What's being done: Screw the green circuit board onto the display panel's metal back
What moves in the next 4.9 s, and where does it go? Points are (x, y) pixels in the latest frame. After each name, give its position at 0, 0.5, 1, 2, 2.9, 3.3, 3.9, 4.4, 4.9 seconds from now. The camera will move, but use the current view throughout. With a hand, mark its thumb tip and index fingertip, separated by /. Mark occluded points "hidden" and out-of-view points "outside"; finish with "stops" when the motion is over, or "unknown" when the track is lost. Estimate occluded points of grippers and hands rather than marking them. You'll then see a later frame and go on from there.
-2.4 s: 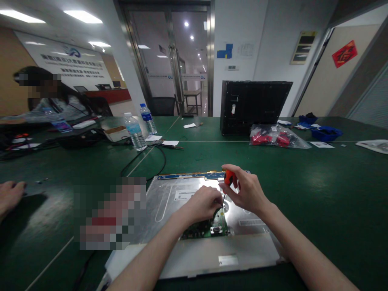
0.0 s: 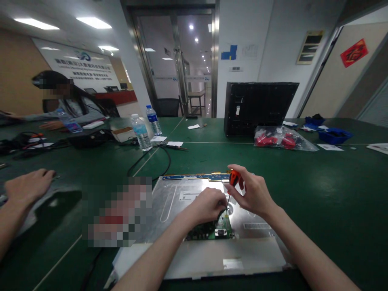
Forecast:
right hand: (228, 185)/(228, 169) (232, 184)/(228, 168) (229, 182)/(228, 164) (227, 183)/(228, 164) (232, 184)/(228, 166) (229, 183)/(229, 162) (233, 184)/(229, 163) (231, 184)/(229, 161) (229, 183)/(231, 160)

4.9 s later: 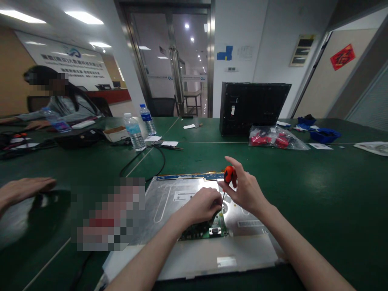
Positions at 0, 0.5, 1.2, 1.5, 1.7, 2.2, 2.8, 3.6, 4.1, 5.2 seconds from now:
right hand: (223, 182)/(225, 159) (222, 182)/(222, 162) (225, 182)/(224, 162) (223, 182)/(223, 162) (224, 182)/(222, 162) (224, 186)/(220, 167) (222, 184)/(222, 166) stops

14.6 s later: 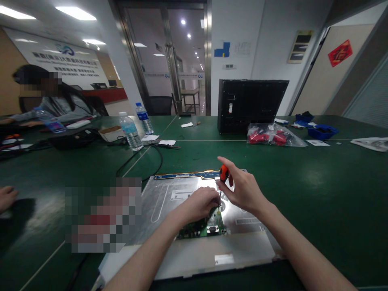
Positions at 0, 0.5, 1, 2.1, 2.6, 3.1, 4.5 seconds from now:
orange-handled screwdriver: (222, 180) (223, 180) (225, 179) (228, 178) (231, 174) (245, 182) (245, 186)
left hand: (214, 205)/(217, 209) (214, 203)/(217, 208) (214, 203)/(217, 208) (185, 187)/(184, 190) (192, 195)/(191, 198) (219, 231)/(224, 235) (218, 237)/(224, 234)
right hand: (221, 182)/(218, 160) (220, 182)/(217, 160) (222, 180)/(220, 159) (225, 178)/(224, 156) (227, 174)/(228, 154) (241, 180)/(246, 160) (240, 185)/(244, 164)

